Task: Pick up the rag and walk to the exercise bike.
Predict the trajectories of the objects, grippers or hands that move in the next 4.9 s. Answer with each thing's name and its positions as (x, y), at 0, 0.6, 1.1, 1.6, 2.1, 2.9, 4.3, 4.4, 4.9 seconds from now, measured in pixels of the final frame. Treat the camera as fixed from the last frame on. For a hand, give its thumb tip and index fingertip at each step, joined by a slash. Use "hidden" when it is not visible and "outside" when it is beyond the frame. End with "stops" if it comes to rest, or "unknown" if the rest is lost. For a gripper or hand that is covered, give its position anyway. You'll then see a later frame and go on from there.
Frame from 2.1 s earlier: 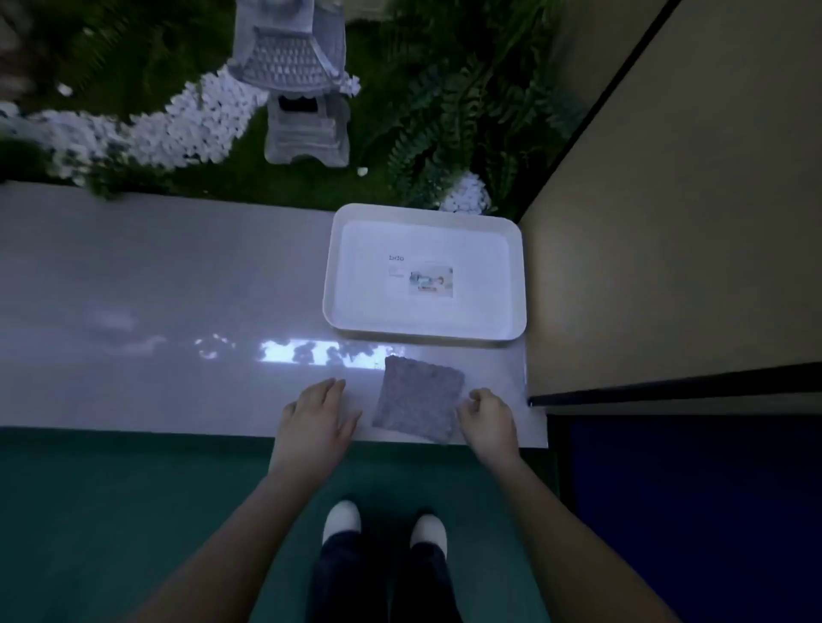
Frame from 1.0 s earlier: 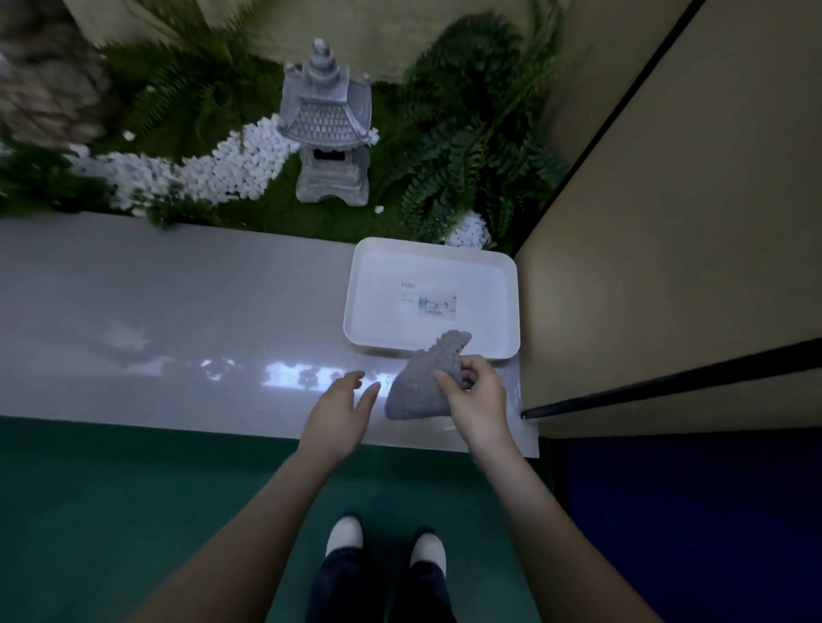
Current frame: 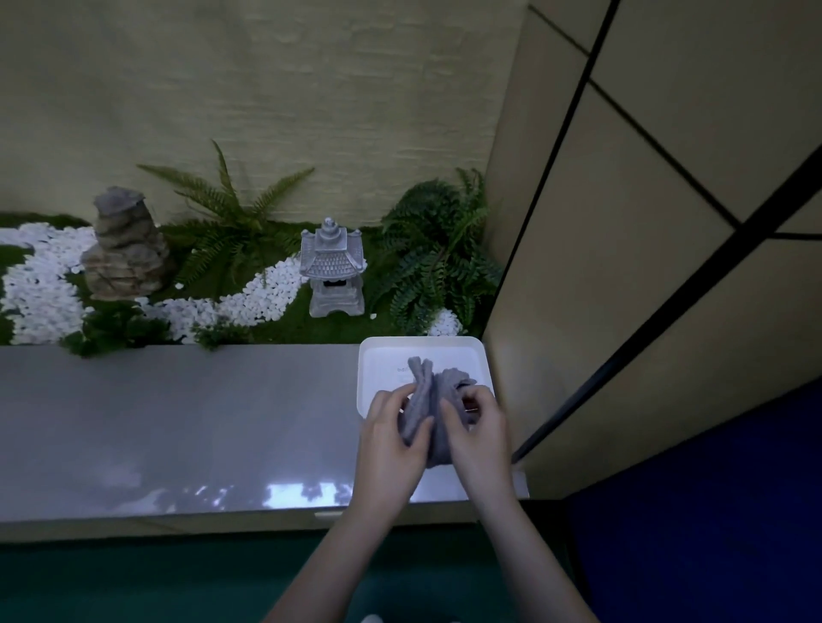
gray rag: (435, 405) (424, 409) (389, 450) (405, 576) outside hidden hidden hidden hidden
left hand: (424, 416)/(423, 387) (422, 460)/(416, 426) (305, 498)/(306, 477) outside outside unknown
right hand: (444, 400)/(448, 403) (428, 396)/(426, 397) (390, 418)/(384, 422) (386, 563)/(397, 565) outside unknown

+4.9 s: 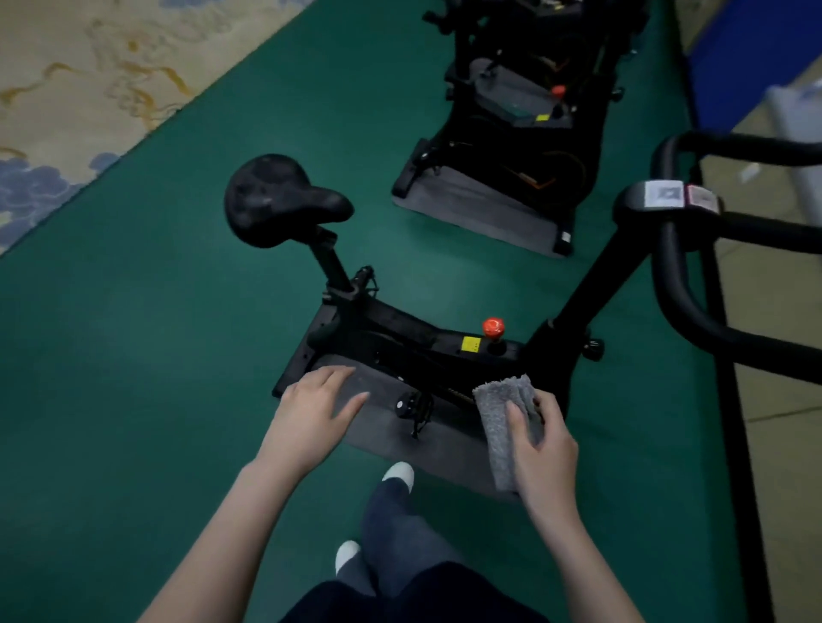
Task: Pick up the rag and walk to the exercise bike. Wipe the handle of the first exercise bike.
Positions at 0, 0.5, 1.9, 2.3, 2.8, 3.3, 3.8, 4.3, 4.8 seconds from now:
gray rag: (502, 424) (537, 345) (675, 236) (673, 244) (670, 231) (667, 222) (670, 239) (679, 283) (676, 281)
left hand: (363, 390)/(352, 364) (453, 296)/(448, 274) (653, 199)/(680, 192) (655, 196)/(681, 192) (654, 198)/(681, 193) (656, 198)/(684, 189) (652, 211)/(688, 202) (662, 232)/(679, 231) (668, 231)/(683, 230)
right hand: (509, 401)/(509, 395) (547, 331)/(556, 326) (687, 238)/(706, 230) (700, 235)/(710, 243) (688, 225)/(699, 227) (685, 212)/(697, 213) (664, 239)/(688, 239) (693, 281)/(712, 281) (694, 282)/(711, 284)

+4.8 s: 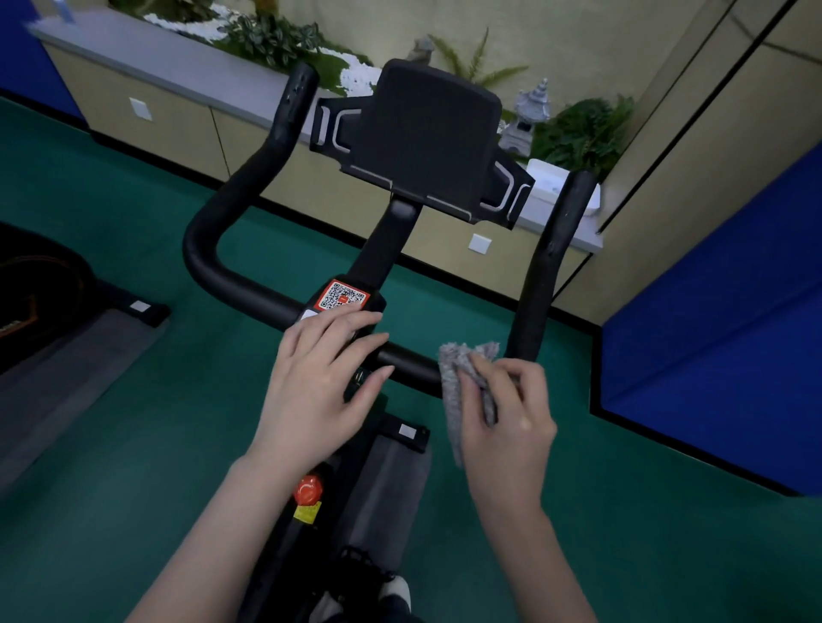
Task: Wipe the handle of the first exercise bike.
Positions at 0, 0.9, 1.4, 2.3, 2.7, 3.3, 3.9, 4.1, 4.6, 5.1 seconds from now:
gray rag: (462, 387) (506, 392) (490, 394) (371, 412) (359, 416) (400, 426) (401, 430) (454, 440) (499, 385) (406, 343)
left hand: (389, 362)/(382, 337) (391, 369)/(385, 340) (381, 379)/(379, 338) (357, 367)/(373, 344) (356, 364)/(374, 347) (360, 369)/(373, 347) (362, 370)/(371, 346) (364, 371)/(372, 344) (354, 353)/(353, 312) (352, 355)/(348, 305)
right hand: (472, 374)/(476, 358) (514, 380)/(524, 359) (499, 390)/(508, 382) (389, 386)/(391, 385) (370, 385)/(375, 371) (416, 401)/(423, 382) (418, 407)/(419, 392) (469, 420)/(476, 402) (502, 390)/(516, 360) (394, 323)/(377, 318)

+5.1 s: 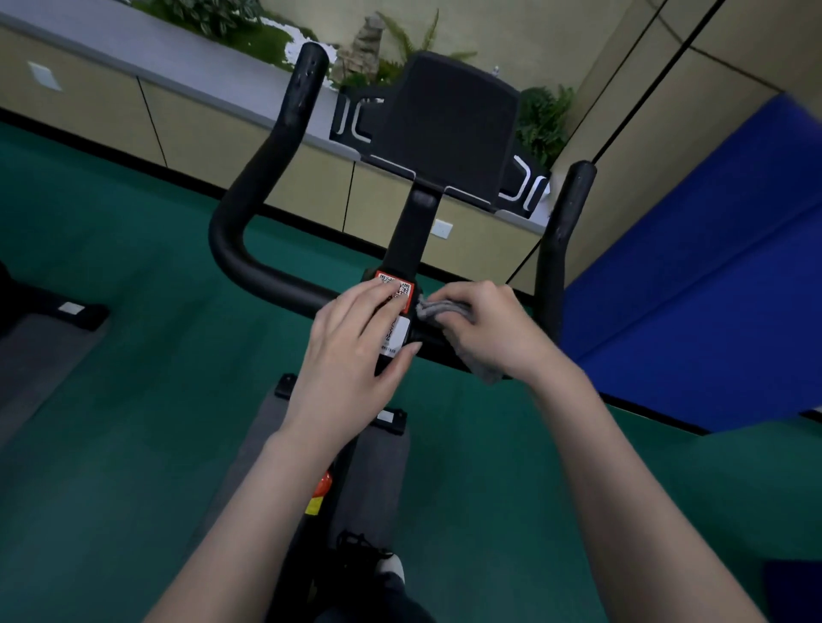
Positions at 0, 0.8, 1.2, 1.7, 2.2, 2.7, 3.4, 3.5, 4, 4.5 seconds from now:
gray rag: (453, 328) (469, 332) (511, 339) (530, 352) (548, 346) (551, 353) (544, 377) (547, 374) (549, 360) (565, 342)
left hand: (411, 342)/(401, 294) (416, 336)/(403, 295) (468, 349)/(462, 337) (487, 362)/(479, 343) (487, 363)/(478, 340) (499, 364)/(486, 343) (499, 363)/(484, 343) (498, 365)/(485, 344) (503, 363)/(485, 342) (521, 365)/(503, 348)
right hand: (441, 309)/(422, 306) (447, 315)/(440, 318) (513, 329)/(501, 321) (539, 349)/(542, 333) (559, 347)/(561, 329) (562, 357)/(567, 343) (553, 382)/(560, 377) (561, 377)/(567, 372) (556, 359)/(553, 353) (576, 333)/(577, 329)

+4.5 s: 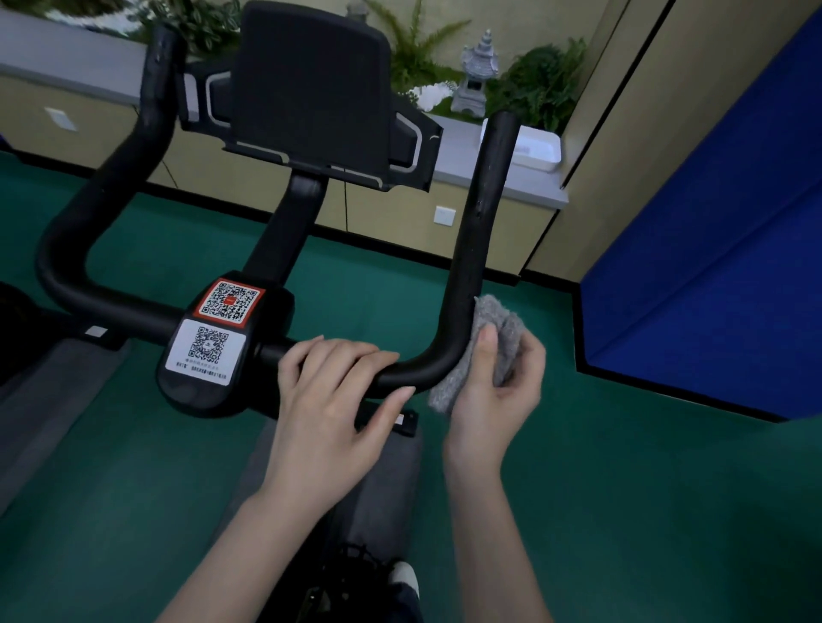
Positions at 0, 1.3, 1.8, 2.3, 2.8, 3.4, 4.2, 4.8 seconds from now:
gray rag: (482, 344) (413, 341) (400, 342) (444, 320) (465, 316) (487, 289) (496, 292) (489, 307)
left hand: (403, 380)/(391, 358) (411, 387)/(369, 350) (400, 383)/(360, 358) (402, 383)/(367, 355) (439, 359)/(405, 340) (456, 350)/(425, 332) (458, 349)/(429, 329) (464, 347)/(430, 329)
right hand: (492, 331)/(499, 325) (393, 333)/(391, 336) (381, 337)/(386, 342) (435, 319)/(435, 299) (465, 307)/(464, 289) (490, 278)/(496, 264) (500, 286)/(509, 279) (492, 296)/(486, 300)

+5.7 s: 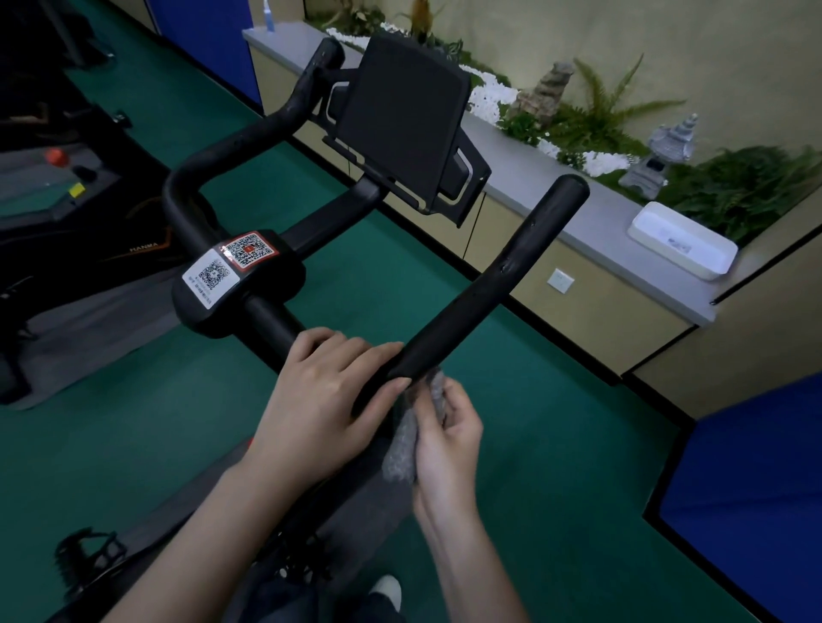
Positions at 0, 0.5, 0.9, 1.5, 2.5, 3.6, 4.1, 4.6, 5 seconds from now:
gray rag: (414, 424) (433, 417) (457, 391) (487, 349) (428, 313) (478, 274) (503, 285) (507, 317) (496, 335)
left hand: (402, 373)/(394, 348) (402, 373)/(395, 350) (426, 366)/(405, 341) (427, 366)/(405, 338) (411, 369)/(391, 360) (438, 340)/(415, 337) (461, 326)/(447, 308) (464, 324)/(454, 297) (467, 326)/(454, 298)
right hand: (415, 382)/(407, 377) (431, 378)/(423, 364) (461, 350)/(454, 347) (497, 337)/(496, 313) (415, 296)/(413, 298) (475, 267)/(474, 250) (513, 294)/(515, 267) (513, 319)/(528, 312) (502, 329)/(512, 321)

